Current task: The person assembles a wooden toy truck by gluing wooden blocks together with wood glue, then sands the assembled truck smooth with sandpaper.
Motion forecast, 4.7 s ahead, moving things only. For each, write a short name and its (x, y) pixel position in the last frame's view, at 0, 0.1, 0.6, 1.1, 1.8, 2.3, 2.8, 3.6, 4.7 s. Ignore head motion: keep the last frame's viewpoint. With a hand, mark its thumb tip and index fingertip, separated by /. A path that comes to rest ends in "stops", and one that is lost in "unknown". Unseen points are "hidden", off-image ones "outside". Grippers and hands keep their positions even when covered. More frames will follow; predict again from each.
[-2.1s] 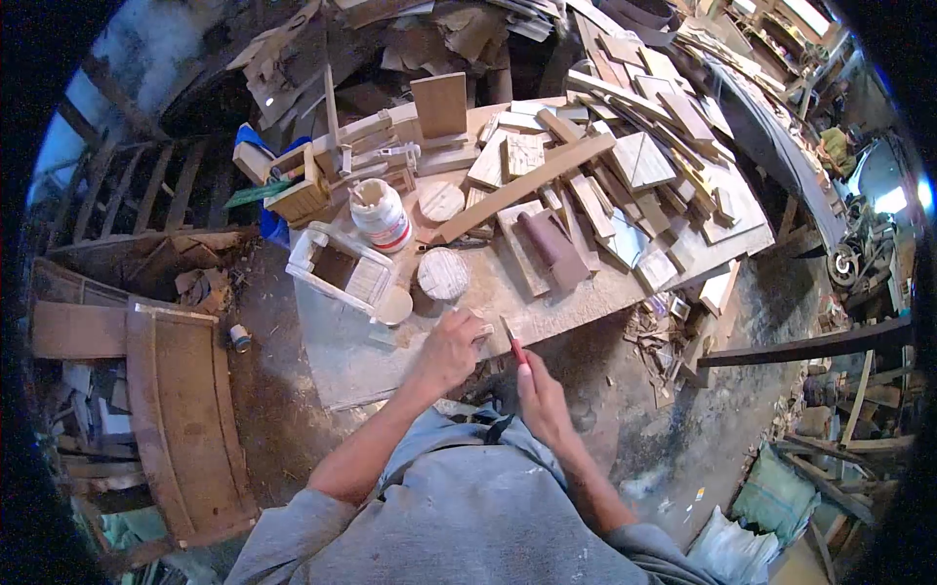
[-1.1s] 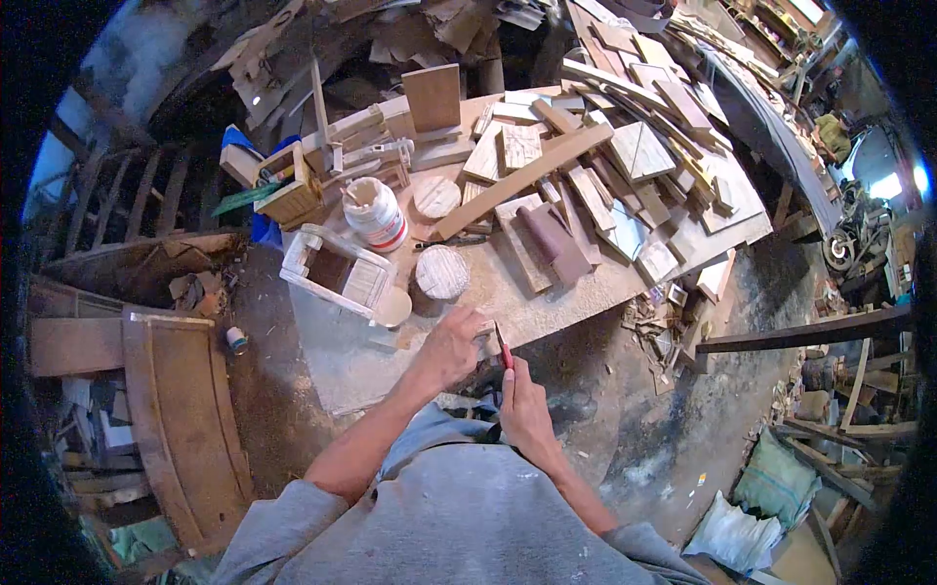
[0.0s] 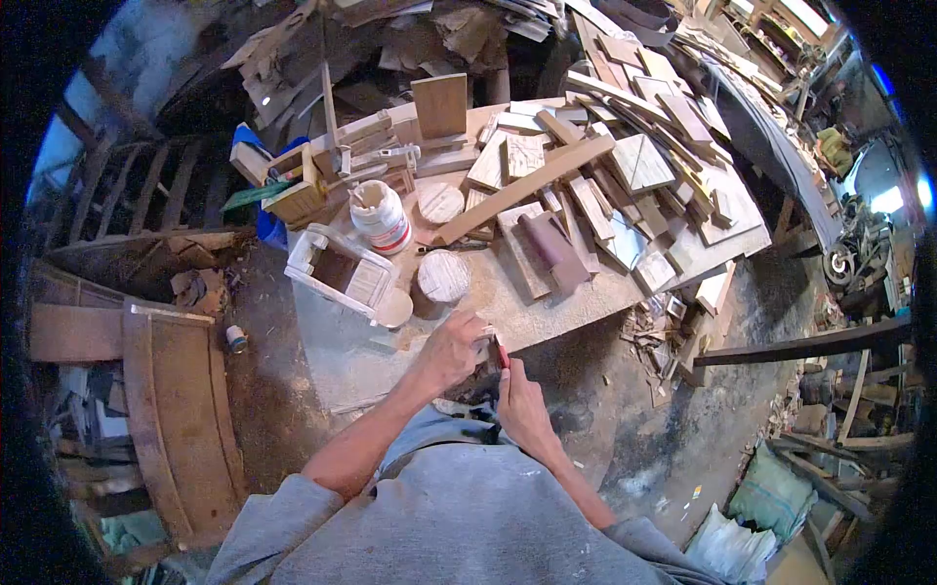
small square wooden block: (485, 335) (485, 335) (484, 335) (499, 357) (488, 345) stops
red utility knife: (502, 355) (503, 356) (504, 357) (541, 331) (508, 372) (504, 374) (505, 369) (516, 361) (540, 224)
maroon sandpaper block: (553, 250) (553, 250) (553, 250) (553, 250) (553, 250) (553, 250) (553, 250) (553, 250) (513, 294)
left hand: (479, 343)/(490, 333) (480, 344)/(484, 337) (480, 344)/(482, 330) (510, 370)/(502, 340) (474, 354)/(482, 343) (473, 351)/(480, 341) (478, 352)/(486, 342) (479, 353)/(485, 342) (495, 345)/(499, 318)
right hand: (505, 372)/(507, 369) (505, 371)/(505, 368) (514, 372)/(511, 367) (519, 349)/(520, 341) (510, 391)/(509, 381) (501, 389)/(505, 390) (501, 385)/(506, 388) (513, 374)/(517, 372) (509, 317)/(527, 279)

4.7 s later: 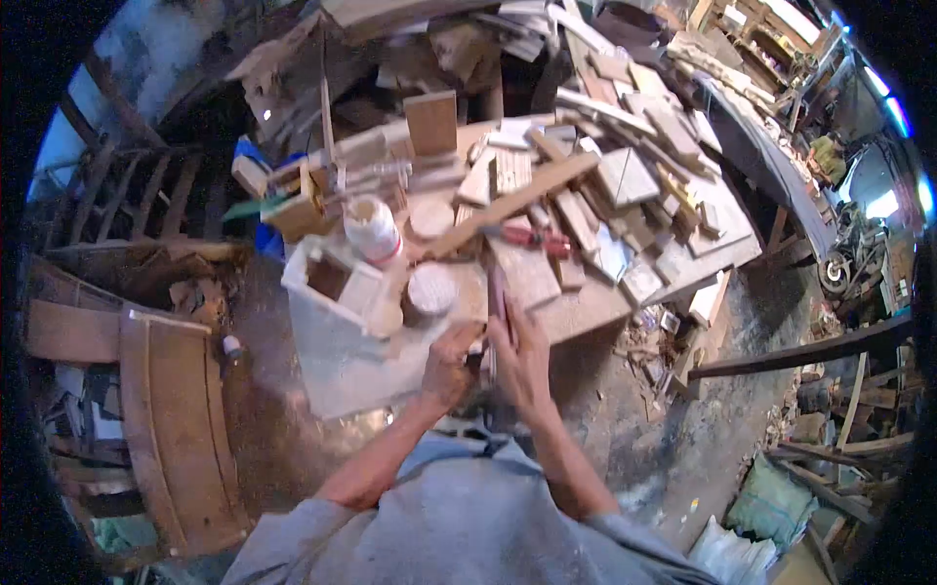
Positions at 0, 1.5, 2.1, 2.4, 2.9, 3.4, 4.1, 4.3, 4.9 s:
small square wooden block: (476, 347) (455, 328) (454, 313) (454, 320) (442, 343) (438, 335) (461, 320) (440, 295) (458, 300)
maroon sandpaper block: (498, 304) (470, 324) (483, 300) (479, 303) (519, 335) (479, 363) (526, 254) (520, 311) (506, 279)
left hand: (480, 354)/(485, 327) (462, 333)/(470, 308) (468, 323)/(471, 305) (471, 331)/(474, 310) (445, 340)/(453, 325) (455, 339)/(463, 328) (464, 316)/(474, 305) (445, 289)/(445, 278) (472, 288)/(469, 282)
right hand: (493, 325)/(510, 289) (468, 335)/(480, 293) (482, 326)/(503, 287) (474, 338)/(495, 294) (514, 362)/(517, 318) (481, 376)/(483, 328) (521, 292)/(528, 253) (516, 321)/(537, 281) (493, 297)/(520, 259)

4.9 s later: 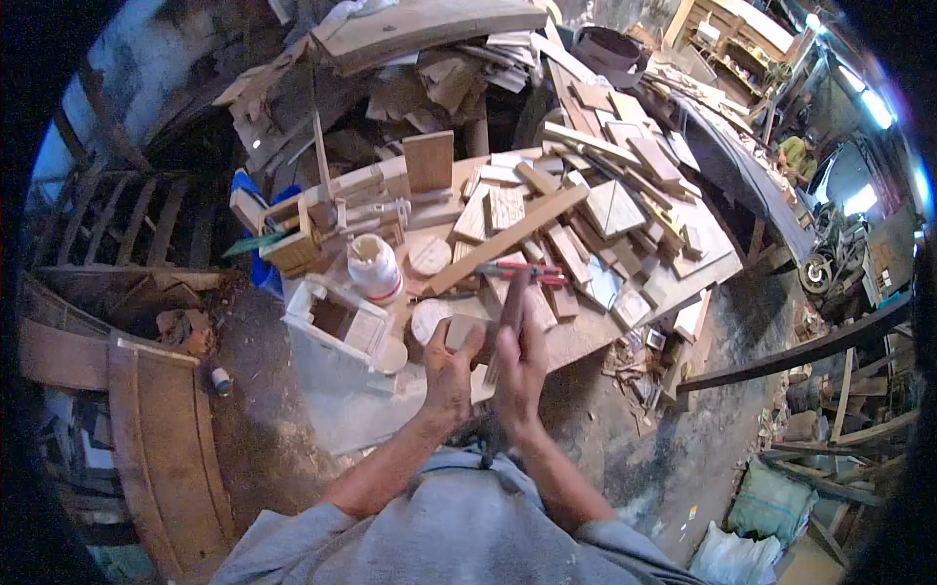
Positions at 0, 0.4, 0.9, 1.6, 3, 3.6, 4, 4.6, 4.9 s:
small square wooden block: (467, 338) (475, 347) (461, 330) (456, 348) (460, 356) (467, 347) (479, 369) (388, 367) (358, 374)
maroon sandpaper block: (512, 316) (516, 298) (511, 304) (476, 347) (498, 351) (499, 354) (504, 333) (478, 333) (478, 333)
left hand: (482, 326)/(476, 319) (473, 323)/(474, 317) (462, 318)/(458, 304) (456, 323)/(471, 321) (468, 352)/(468, 338) (466, 322)/(468, 328) (476, 353)/(478, 359) (381, 369)/(378, 347) (342, 367)/(343, 357)
right hand: (503, 335)/(525, 297) (507, 318)/(521, 285) (501, 320)/(512, 288) (486, 348)/(500, 303) (510, 354)/(500, 323) (506, 366)/(507, 335) (507, 345)/(509, 313) (433, 364)/(438, 336) (358, 380)/(376, 345)

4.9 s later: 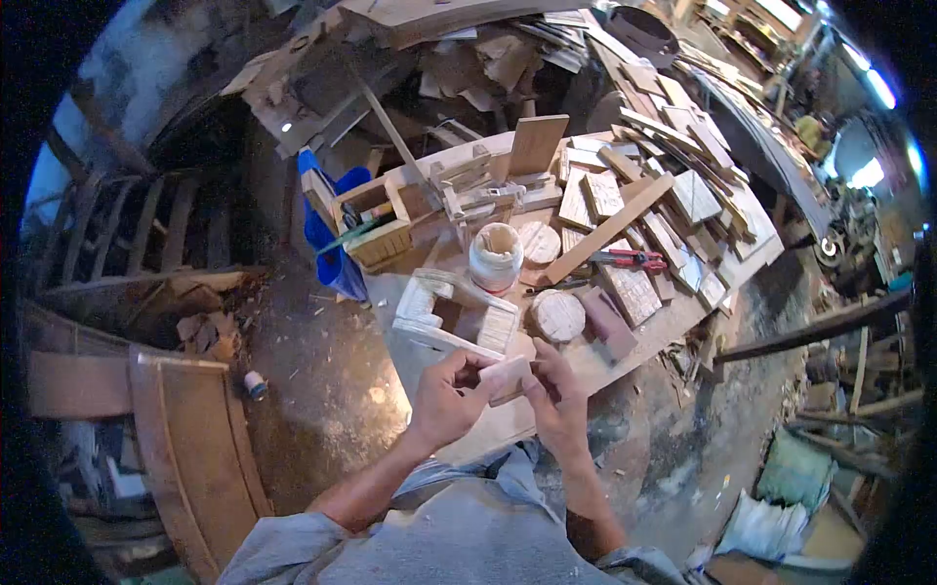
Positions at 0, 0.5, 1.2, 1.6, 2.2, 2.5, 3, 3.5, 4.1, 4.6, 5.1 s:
small square wooden block: (504, 379) (431, 343) (453, 306) (459, 308) (460, 307) (459, 306) (461, 328) stops
left hand: (501, 377)/(495, 364) (443, 347)/(431, 325) (460, 320)/(445, 318) (459, 319)/(447, 319) (464, 320)/(451, 316) (464, 323)/(440, 305) (441, 383)/(418, 378) (443, 363)/(388, 340) (434, 364)/(371, 334) (525, 403)/(474, 379) (483, 405)/(445, 369)
right hand: (518, 387)/(532, 346) (482, 358)/(493, 297) (489, 343)/(475, 309) (491, 348)/(476, 310) (492, 345)/(474, 316) (494, 343)/(487, 303) (541, 324)/(524, 296) (519, 326)/(501, 285) (476, 361)/(472, 283) (479, 355)/(482, 291) (477, 369)/(492, 310)

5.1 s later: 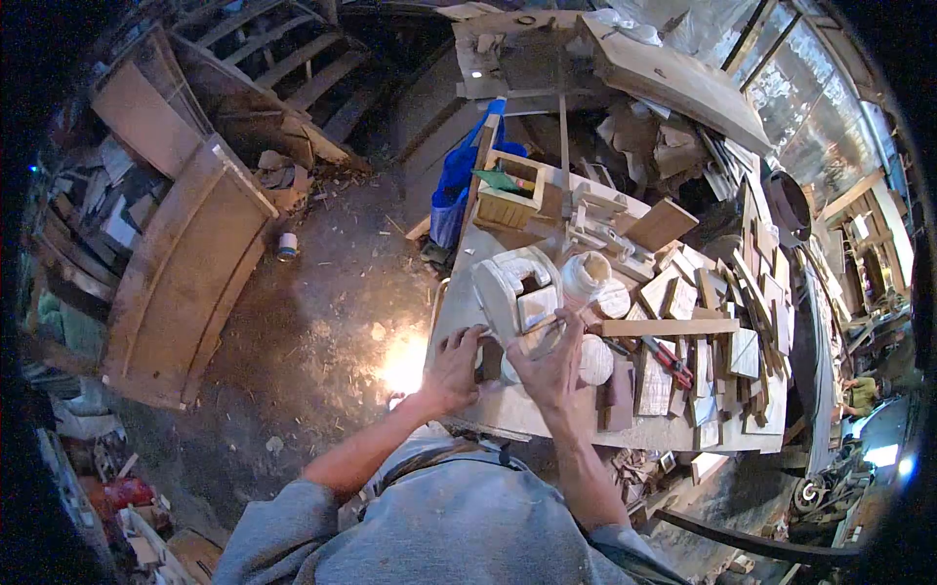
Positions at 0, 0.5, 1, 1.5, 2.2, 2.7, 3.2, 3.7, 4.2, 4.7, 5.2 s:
small square wooden block: (539, 306) (539, 306) (539, 306) (514, 319) (512, 324) (508, 322) stops
wooden toy truck body: (521, 297) (515, 302) (511, 307) (507, 315) stops
left hand: (489, 383)/(484, 332) (476, 389)/(476, 332) (467, 390)/(468, 331) (487, 316)/(467, 276) (488, 332)/(477, 303) (485, 330)/(478, 305) (485, 332)/(477, 308) (487, 336)/(478, 310) (486, 337)/(477, 310) (494, 320)/(480, 292) (494, 322)/(480, 295)
right hand: (516, 347)/(561, 310) (494, 344)/(540, 326) (488, 343)/(539, 331) (516, 344)/(522, 305) (521, 324)/(516, 308) (519, 326)/(516, 309) (522, 332)/(525, 316) (526, 326)/(519, 312) (525, 327)/(517, 313) (528, 329)/(519, 309) (515, 343)/(509, 307)

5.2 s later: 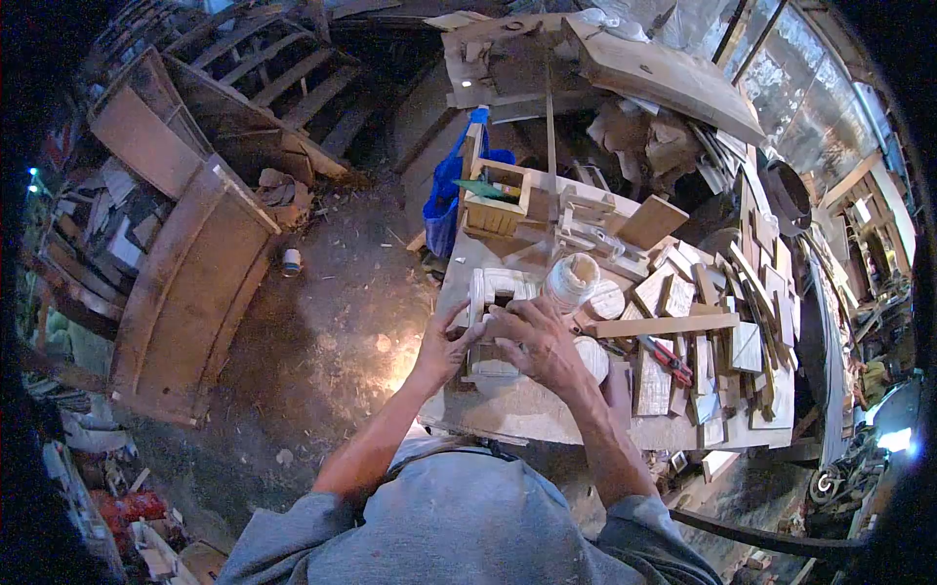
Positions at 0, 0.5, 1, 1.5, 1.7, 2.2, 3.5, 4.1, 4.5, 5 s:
small square wooden block: (492, 326) (488, 327) (489, 326) (504, 328) (502, 327) (502, 327) (500, 337) (526, 356) (549, 380) (593, 415)
left hand: (482, 328)/(470, 302) (482, 326)/(471, 303) (481, 326)/(470, 305) (484, 316)/(461, 279) (494, 315)/(474, 273) (493, 313)/(477, 273) (497, 350)/(496, 324) (507, 368)/(518, 342) (541, 398)/(540, 382) (590, 434)/(588, 419)
right hand: (503, 347)/(495, 312) (499, 349)/(495, 309) (496, 349)/(494, 311) (534, 324)/(537, 302) (524, 322)/(523, 305) (517, 320)/(519, 307) (525, 353)/(519, 329) (534, 364)/(534, 348) (547, 389)/(539, 368) (592, 419)/(583, 393)

